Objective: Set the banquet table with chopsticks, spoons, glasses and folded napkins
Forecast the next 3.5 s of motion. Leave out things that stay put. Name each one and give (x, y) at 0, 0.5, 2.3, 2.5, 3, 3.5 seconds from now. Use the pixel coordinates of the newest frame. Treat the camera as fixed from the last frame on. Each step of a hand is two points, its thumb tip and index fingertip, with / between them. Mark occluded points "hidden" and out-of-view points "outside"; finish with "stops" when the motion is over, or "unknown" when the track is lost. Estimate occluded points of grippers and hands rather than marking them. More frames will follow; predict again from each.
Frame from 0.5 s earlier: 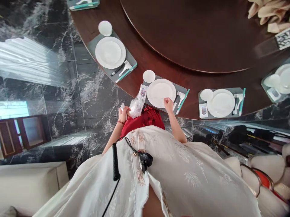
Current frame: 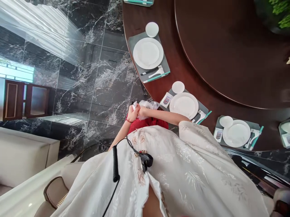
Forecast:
clear plastic bag of wet wipes: (146, 107) (131, 99) (128, 64) (128, 64) (129, 65) (130, 68)
bunch of slim white packets: (135, 107) (119, 98) (119, 61) (121, 63) (122, 64) (124, 61)
slim white packet: hidden hidden hidden (130, 73) (140, 76) (161, 111)
left hand: (141, 104)/(137, 111) (124, 94)/(123, 102) (125, 63)/(120, 67) (126, 66)/(122, 68) (126, 70)/(120, 69) (127, 66)/(121, 66)

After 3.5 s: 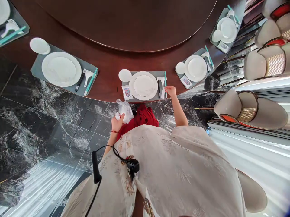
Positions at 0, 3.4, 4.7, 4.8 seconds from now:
clear plastic bag of wet wipes: (126, 111) (141, 127) stops
bunch of slim white packets: (118, 116) (133, 135) (136, 136) (137, 136)
slim white packet: (163, 92) (206, 129) stops
left hand: (124, 114)/(122, 119) (136, 130)/(138, 135) (139, 131)/(139, 136) (140, 130)/(141, 136)
right hand: (163, 88)/(164, 88) (156, 100)/(156, 99) (145, 122)/(142, 120) (144, 131)/(141, 130)

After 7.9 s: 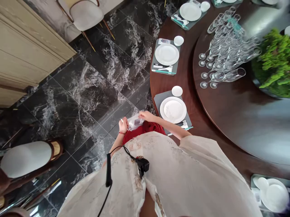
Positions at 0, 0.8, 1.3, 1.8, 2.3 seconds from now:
clear plastic bag of wet wipes: (135, 122) (129, 92) (138, 87) (139, 92) (137, 89)
bunch of slim white packets: (123, 122) (119, 97) (127, 88) hidden hidden
slim white packet: hidden hidden (130, 94) (168, 119) (174, 129)
wet wipe packet with purple print: (138, 121) (161, 98) stops
left hand: (126, 116)/(126, 123) (122, 89)/(121, 95) (131, 80)/(131, 90) (137, 81)/(135, 91) (133, 78)/(132, 88)
right hand: (140, 116)/(142, 117) (156, 102)/(159, 97) (127, 95)/(129, 93) (165, 119)/(163, 119) (172, 132)/(171, 131)

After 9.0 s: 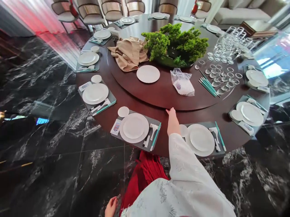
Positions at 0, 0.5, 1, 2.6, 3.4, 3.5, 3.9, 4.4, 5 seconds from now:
beige cloth napkin: hidden hidden hidden (211, 50) outside (289, 148) (212, 108) (189, 96) (190, 98)

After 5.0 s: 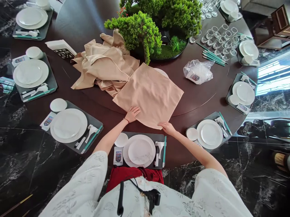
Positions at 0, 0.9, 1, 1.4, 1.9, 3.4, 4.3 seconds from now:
beige cloth napkin: (149, 95) (144, 109) (144, 108) (147, 107) (148, 107) (150, 117) (149, 114)
left hand: (138, 118)/(141, 112) (116, 111)/(115, 109) (125, 117)/(127, 112) (128, 116)/(134, 114) (130, 114)/(134, 113) unknown
right hand: (162, 127)/(157, 126) (158, 94)/(159, 94) (159, 94)/(161, 92) (152, 125)/(147, 119) (137, 119)/(133, 113) (190, 112)/(192, 113) (183, 107)/(182, 106)

